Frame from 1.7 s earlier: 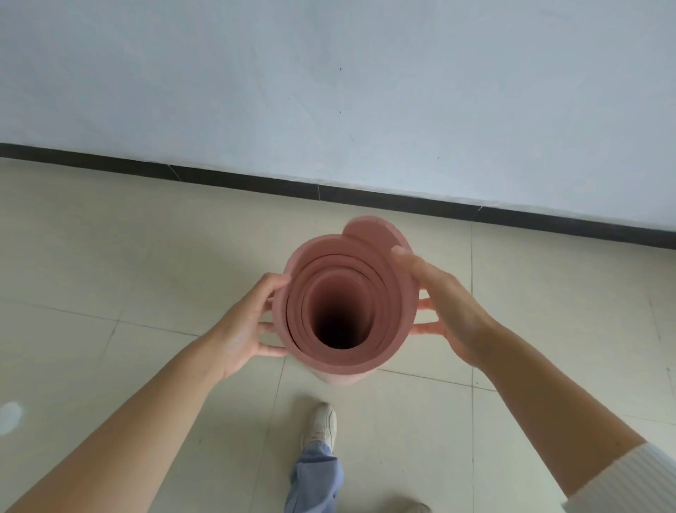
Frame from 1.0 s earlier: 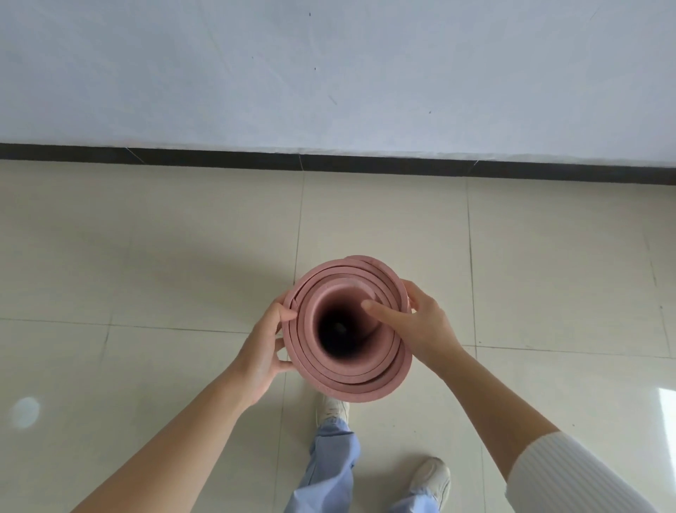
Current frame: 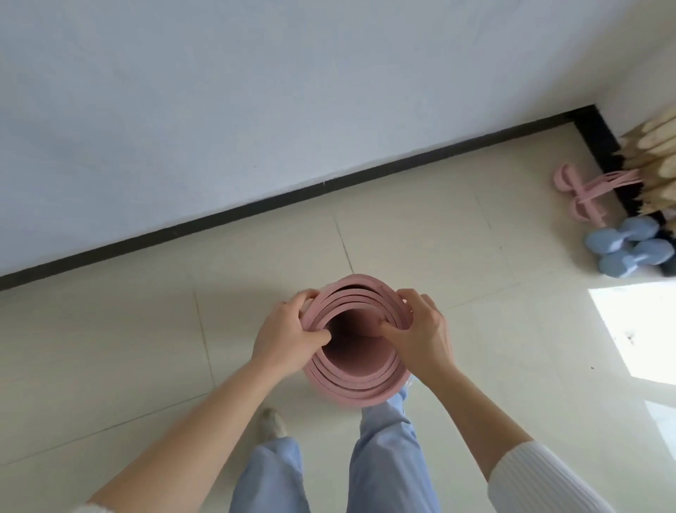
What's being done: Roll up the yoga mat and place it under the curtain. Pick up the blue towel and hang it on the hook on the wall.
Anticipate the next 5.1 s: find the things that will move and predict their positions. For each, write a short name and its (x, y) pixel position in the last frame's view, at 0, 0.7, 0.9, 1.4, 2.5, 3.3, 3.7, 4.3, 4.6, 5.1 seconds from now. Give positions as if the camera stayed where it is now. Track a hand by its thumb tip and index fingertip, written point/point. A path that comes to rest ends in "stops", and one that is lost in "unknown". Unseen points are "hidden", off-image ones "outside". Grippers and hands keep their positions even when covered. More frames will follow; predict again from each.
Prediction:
rolled pink yoga mat: (357, 341) (538, 215) (560, 190) (603, 139) (583, 126) (600, 103) stops
left hand: (329, 334)/(325, 293) (672, 80)/(662, 60) outside outside outside outside (641, 44)/(614, 32) (375, 357)/(328, 341) outside outside
right hand: (382, 324)/(390, 300) outside outside outside outside outside (675, 42)/(657, 22) (415, 289)/(362, 255) outside/(89, 487) outside

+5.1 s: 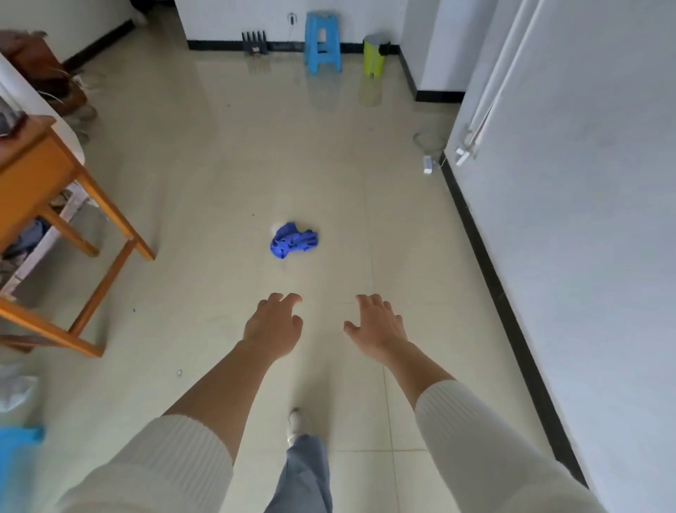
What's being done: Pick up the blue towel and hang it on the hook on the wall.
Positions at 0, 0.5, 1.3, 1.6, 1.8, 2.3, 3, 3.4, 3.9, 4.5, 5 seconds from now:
blue towel: (293, 240) (293, 240) (293, 240) (293, 240) (292, 240) (295, 182) (311, 118) (367, 173) (505, 512) hidden hidden
left hand: (294, 312)/(299, 294) (270, 195)/(269, 187) (276, 224)/(278, 222) (288, 244)/(290, 234) (283, 240)/(287, 240) (284, 174)/(287, 173) (313, 94)/(315, 91) (377, 146)/(371, 139) outside unknown
right hand: (346, 320)/(358, 299) (301, 201)/(311, 195) (298, 221)/(301, 220) (302, 239)/(305, 230) (303, 238)/(304, 239) (310, 172)/(309, 175) (331, 109)/(338, 104) (373, 189)/(376, 186) outside unknown

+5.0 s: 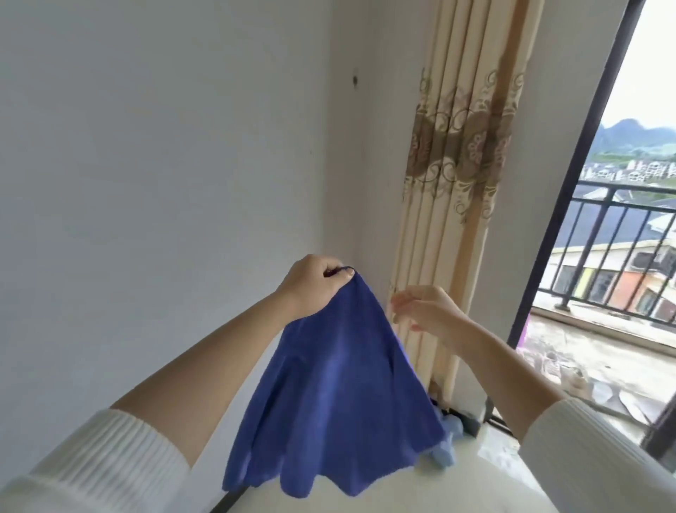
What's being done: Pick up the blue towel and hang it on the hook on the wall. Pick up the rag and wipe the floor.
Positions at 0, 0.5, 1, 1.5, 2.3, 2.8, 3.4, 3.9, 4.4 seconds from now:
blue towel: (336, 391) (364, 281) (362, 213) (363, 168) (356, 138) (361, 151) (365, 138) hidden hidden
left hand: (348, 268)/(324, 283) (370, 207)/(367, 214) (352, 173)/(355, 177) (352, 118)/(354, 117) (349, 89)/(348, 84) (351, 111)/(350, 104) (314, 131)/(313, 118) (194, 232)/(175, 219) outside
right hand: (398, 315)/(387, 308) (371, 229)/(368, 233) (385, 168)/(378, 166) (382, 125)/(376, 124) (365, 91)/(359, 83) (361, 113)/(356, 107) (330, 128)/(328, 116) (216, 223)/(202, 211) outside

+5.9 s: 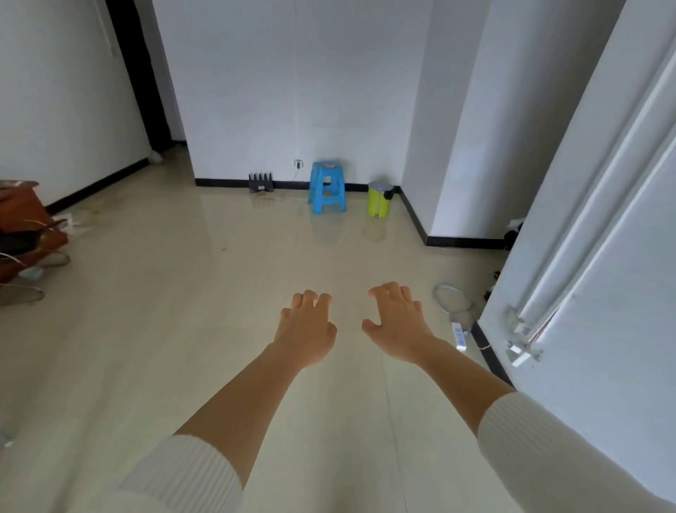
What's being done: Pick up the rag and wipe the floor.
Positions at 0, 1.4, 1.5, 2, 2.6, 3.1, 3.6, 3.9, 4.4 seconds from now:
small pinkish-gray rag: (331, 165) (331, 165) (331, 165) (331, 165) (331, 165) (331, 165) (330, 166) (328, 165) (318, 149)
left hand: (329, 320)/(329, 296) (306, 135)/(305, 130) (306, 132)/(305, 127) (309, 128)/(309, 125) (318, 140)/(316, 140) (322, 160)/(320, 160) (322, 169)/(320, 172) (322, 167)/(321, 166) (312, 154)/(308, 154)
right hand: (366, 318)/(370, 289) (317, 139)/(322, 136) (317, 137)/(322, 133) (319, 130)/(322, 128) (329, 139)/(331, 139) (330, 158)/(332, 159) (329, 170)/(330, 168) (330, 164)/(330, 166) (320, 150)/(323, 151)

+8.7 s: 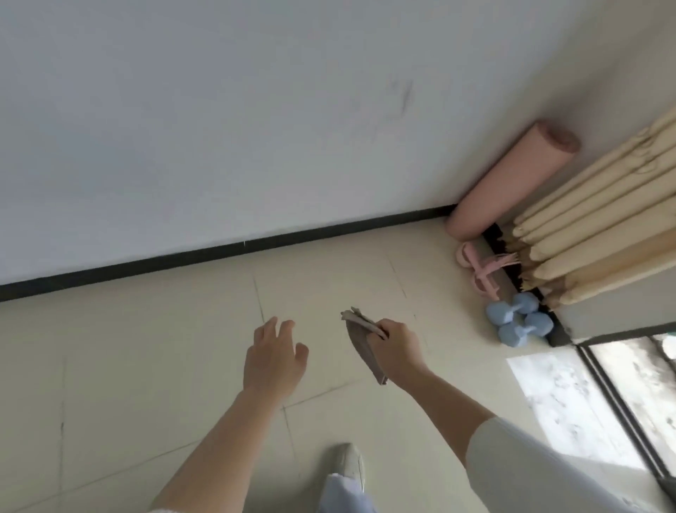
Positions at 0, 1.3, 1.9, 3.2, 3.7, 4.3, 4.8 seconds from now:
small pinkish-gray rag: (363, 341) (324, 317) (322, 279) (305, 266) (310, 288) (323, 310) (325, 388)
left hand: (298, 340)/(291, 319) (275, 331)/(263, 319) (274, 330)/(264, 317) (274, 331)/(264, 317) (272, 330)/(260, 318) (273, 330)/(260, 317) (288, 351)/(273, 336)
right hand: (379, 337)/(372, 345) (321, 324)/(324, 310) (317, 284)/(317, 275) (310, 270)/(307, 260) (316, 292)/(310, 286) (324, 316)/(323, 303) (332, 389)/(322, 382)

